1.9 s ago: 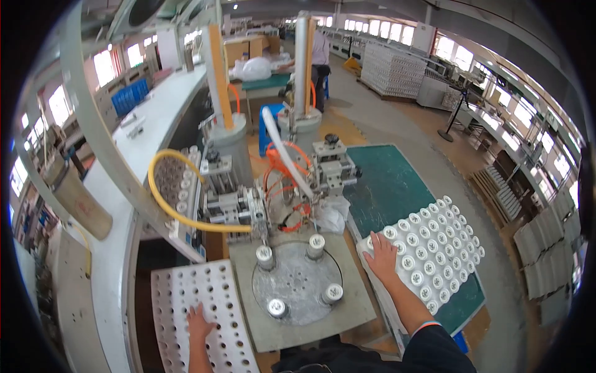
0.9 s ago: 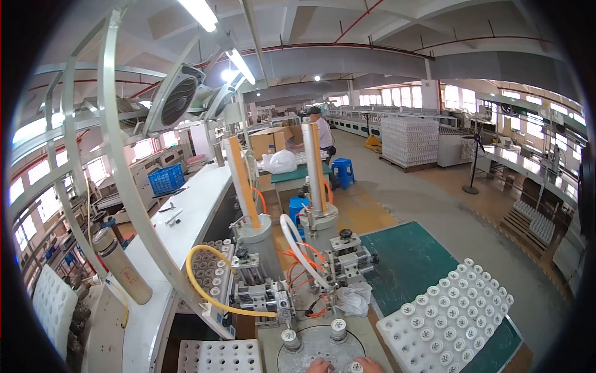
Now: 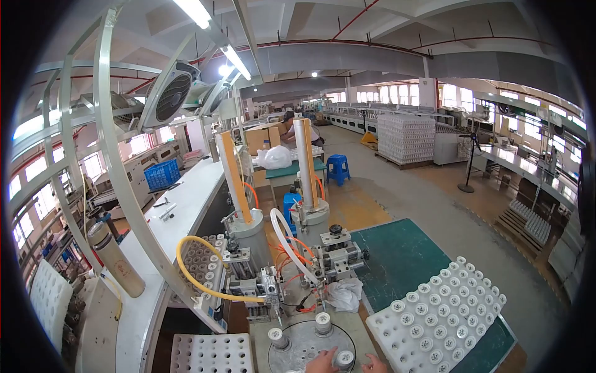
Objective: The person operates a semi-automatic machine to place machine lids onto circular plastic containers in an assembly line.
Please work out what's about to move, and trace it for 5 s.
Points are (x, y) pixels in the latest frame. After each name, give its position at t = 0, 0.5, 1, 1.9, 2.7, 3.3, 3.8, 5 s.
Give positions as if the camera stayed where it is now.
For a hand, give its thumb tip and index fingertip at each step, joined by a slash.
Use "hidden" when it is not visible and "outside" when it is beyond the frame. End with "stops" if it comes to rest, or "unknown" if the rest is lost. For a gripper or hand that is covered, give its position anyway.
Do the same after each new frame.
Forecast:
white round plastic container: (346, 357) (259, 354) hidden hidden (174, 334) stops
white round plastic container: (322, 319) (322, 319) (322, 319) (342, 358) hidden hidden hidden hidden
white round plastic container: (276, 334) (276, 334) (276, 334) (276, 334) (361, 336) (233, 357) hidden hidden
white round plastic container: hidden hidden (323, 320) (323, 320) (323, 320) (323, 320) (323, 320) (344, 360)
white round plastic container: hidden hidden hidden hidden hidden (268, 349) (304, 315) (304, 315)
left hand: (335, 365)/(333, 350) (298, 372)/(295, 356) (174, 349)/(162, 339) (340, 372)/(343, 353) (344, 363)/(341, 344) outside/(244, 369) (191, 344)/(179, 333) (345, 366)/(345, 352)
right hand: (365, 364)/(373, 356) (336, 364)/(333, 351) (353, 371)/(356, 359) (428, 364)/(445, 349) (404, 365)/(418, 350) (296, 372)/(300, 356) outside/(311, 361) (406, 345)/(412, 334)

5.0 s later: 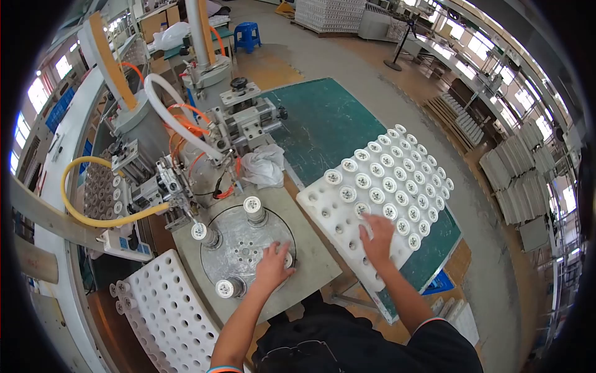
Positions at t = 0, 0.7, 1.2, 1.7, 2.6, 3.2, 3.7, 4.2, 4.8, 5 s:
white round plastic container: (285, 259) hidden hidden hidden hidden hidden (135, 297) stops
white round plastic container: (251, 204) (263, 263) (130, 285) (128, 278) stops
white round plastic container: (198, 230) (198, 230) (198, 230) (198, 230) (308, 260) hidden hidden hidden hidden hidden
white round plastic container: (224, 288) (224, 288) (224, 288) (224, 288) (224, 288) (287, 258) (197, 321) (139, 274) stops
white round plastic container: hidden (309, 230) (250, 209) stops
white round plastic container: hidden hidden hidden hidden hidden (324, 173) (234, 289) (200, 230) stops
left hand: (287, 265)/(282, 247) (264, 280)/(257, 255) (137, 291)/(122, 281) (147, 297)/(124, 283) (296, 264)/(290, 255) (288, 269)/(281, 245) (209, 327)/(189, 311) (148, 280)/(132, 271) (157, 298)/(133, 279) (177, 290)/(161, 274)
right hand: (356, 232)/(361, 217) (303, 248)/(304, 222) (238, 293)/(231, 269) (229, 288)/(216, 278) (323, 196)/(327, 172) (323, 186)/(327, 163) (232, 302)/(219, 284) (222, 295)/(211, 269) (216, 304)/(198, 288) (237, 291)/(225, 273)

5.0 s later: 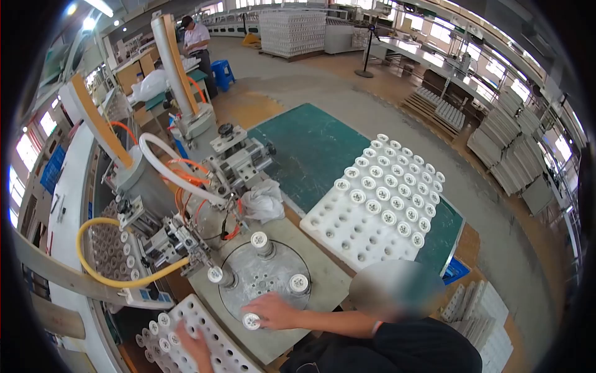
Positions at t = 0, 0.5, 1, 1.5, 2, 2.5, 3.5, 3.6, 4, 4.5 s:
white round plastic container: (298, 283) (296, 292) hidden hidden hidden (184, 329) stops
white round plastic container: (259, 240) (259, 240) (301, 284) (210, 345) (176, 311) stops
white round plastic container: (251, 321) (209, 272) (209, 272) (209, 272) (209, 272) (209, 272) (299, 268) (299, 276) (222, 330) (186, 303)
white round plastic container: hidden hidden hidden (249, 324) (251, 242) stops
white round plastic container: hidden hidden hidden hidden hidden hidden (376, 203) (363, 207) (264, 308) (215, 272)
left hand: (204, 331)/(187, 318) (302, 294)/(296, 282) (302, 294)/(296, 274) (218, 349)/(195, 340) (186, 317)/(163, 309) (212, 324)/(194, 313) (308, 283)/(293, 266) (307, 286)/(294, 267) (237, 331)/(218, 320) (194, 307)/(180, 297)
right hand: (262, 321)/(248, 306) (398, 240)/(408, 221) (365, 246)/(368, 223) (258, 333)/(242, 316) (285, 313)/(278, 296) (245, 334)/(231, 327) (369, 213)/(374, 195) (356, 219)/(359, 200) (263, 319)/(253, 299) (282, 315)/(274, 296)

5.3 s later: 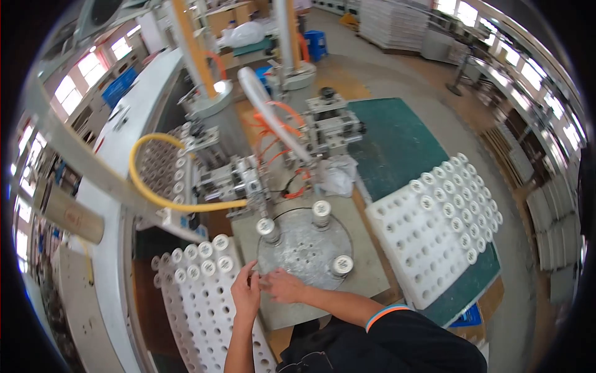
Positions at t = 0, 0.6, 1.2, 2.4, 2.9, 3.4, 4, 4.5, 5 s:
white round plastic container: (343, 265) (351, 267) hidden hidden hidden hidden (166, 318) stops
white round plastic container: (321, 208) (321, 208) (342, 265) (161, 299) stops
white round plastic container: (265, 226) (265, 226) (265, 226) (265, 226) (265, 226) (329, 272) hidden hidden hidden
white round plastic container: hidden (267, 231) (267, 231) (267, 231) (267, 231) (267, 231) (323, 281) (167, 307) hidden
white round plastic container: hidden (410, 187) (393, 195) (267, 223) stops
white round plastic container: hidden hidden hidden hidden (282, 284) (264, 226) stops
white round plastic container: hidden hidden hidden hidden hidden (463, 242) (358, 252) (287, 281) (263, 232)
left hand: (256, 275)/(253, 263) (349, 276)/(351, 261) (340, 278)/(341, 256) (176, 315)/(154, 304) (284, 271)/(282, 258) (345, 277)/(346, 267) (324, 289)/(322, 268) (184, 311)/(165, 300) (189, 314)/(167, 302)
right hand: (273, 296)/(263, 285) (412, 199)/(423, 181) (388, 207)/(392, 185) (281, 288)/(271, 272) (302, 288)/(296, 271) (459, 248)/(474, 235) (356, 265)/(358, 241) (290, 297)/(285, 274) (316, 286)/(311, 270)

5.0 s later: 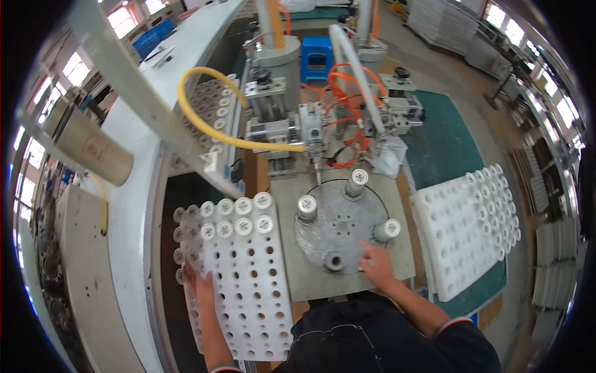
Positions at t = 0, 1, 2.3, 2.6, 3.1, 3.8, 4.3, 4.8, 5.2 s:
white round plastic container: (392, 228) (385, 238) hidden hidden hidden hidden hidden (211, 277) (211, 277)
white round plastic container: (359, 176) (359, 176) (213, 262) hidden hidden hidden hidden (209, 254) (209, 254)
white round plastic container: (307, 204) (307, 204) (307, 204) (307, 204) (307, 204) (373, 247) hidden hidden hidden
white round plastic container: hidden (373, 187) (373, 187) (373, 187) (373, 187) (373, 187) (384, 243) (255, 278) (228, 253)
white round plastic container: hidden hidden (323, 255) (379, 187) stops
white round plastic container: hidden hidden hidden hidden hidden (468, 180) (456, 177) (323, 256) (381, 188)
left hand: (210, 276)/(187, 260) (388, 255)/(393, 237) (222, 272)/(203, 258) (225, 267)/(201, 249) (259, 273)/(245, 255) (398, 251)/(395, 241) (387, 255)/(390, 234) (267, 285)/(247, 269) (243, 266)/(219, 246)
right hand: (360, 261)/(360, 243) (479, 218)/(491, 209) (327, 269)/(323, 243) (357, 261)/(360, 238) (310, 264)/(298, 253) (468, 187)/(479, 175) (455, 186)/(464, 172) (322, 270)/(321, 245) (356, 263)/(363, 238)

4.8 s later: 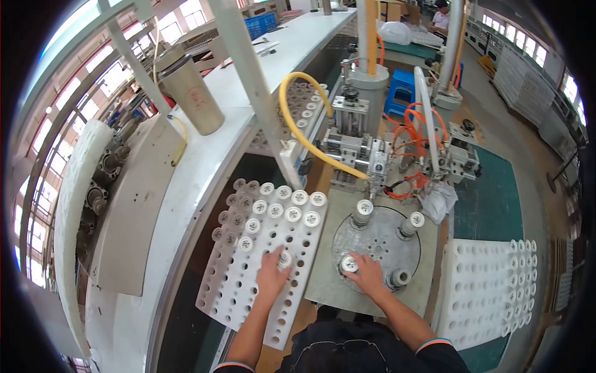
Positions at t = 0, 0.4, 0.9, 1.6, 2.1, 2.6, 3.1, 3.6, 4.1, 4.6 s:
white round plastic container: (284, 258) (269, 231) (268, 231) (268, 231) (268, 231) (268, 231) (268, 231) (268, 231) hidden hidden
white round plastic container: (416, 219) (416, 219) (416, 219) (408, 279) hidden hidden hidden hidden hidden (305, 260)
white round plastic container: (364, 207) (364, 207) (364, 207) (364, 207) (409, 277) (305, 260) (286, 236) stops
white round plastic container: (350, 264) (422, 223) (422, 223) (422, 223) (422, 223) (422, 223) (422, 223) (422, 223) (422, 223) (393, 274)
white round plastic container: hidden hidden hidden (510, 317) (516, 312) (351, 263) (366, 207) stops
white round plastic container: hidden hidden hidden hidden hidden hidden (388, 286) (380, 277) (372, 267) (372, 267)
left hand: (292, 267)/(282, 246) (277, 247)/(265, 222) (287, 271)/(279, 249) (413, 289)/(417, 278) (406, 285)/(417, 265) (314, 272)/(305, 251) (293, 251)/(284, 226) (306, 270)/(297, 249) (413, 275)/(417, 260) (413, 281)/(419, 258)
right hand: (344, 276)/(352, 254) (376, 281)/(390, 262) (332, 268)/(330, 250) (508, 317)/(518, 316) (511, 312)/(521, 307) (351, 276)/(359, 254) (377, 282)/(387, 265) (335, 269)/(327, 253) (467, 277)/(475, 267) (508, 281)/(519, 273)

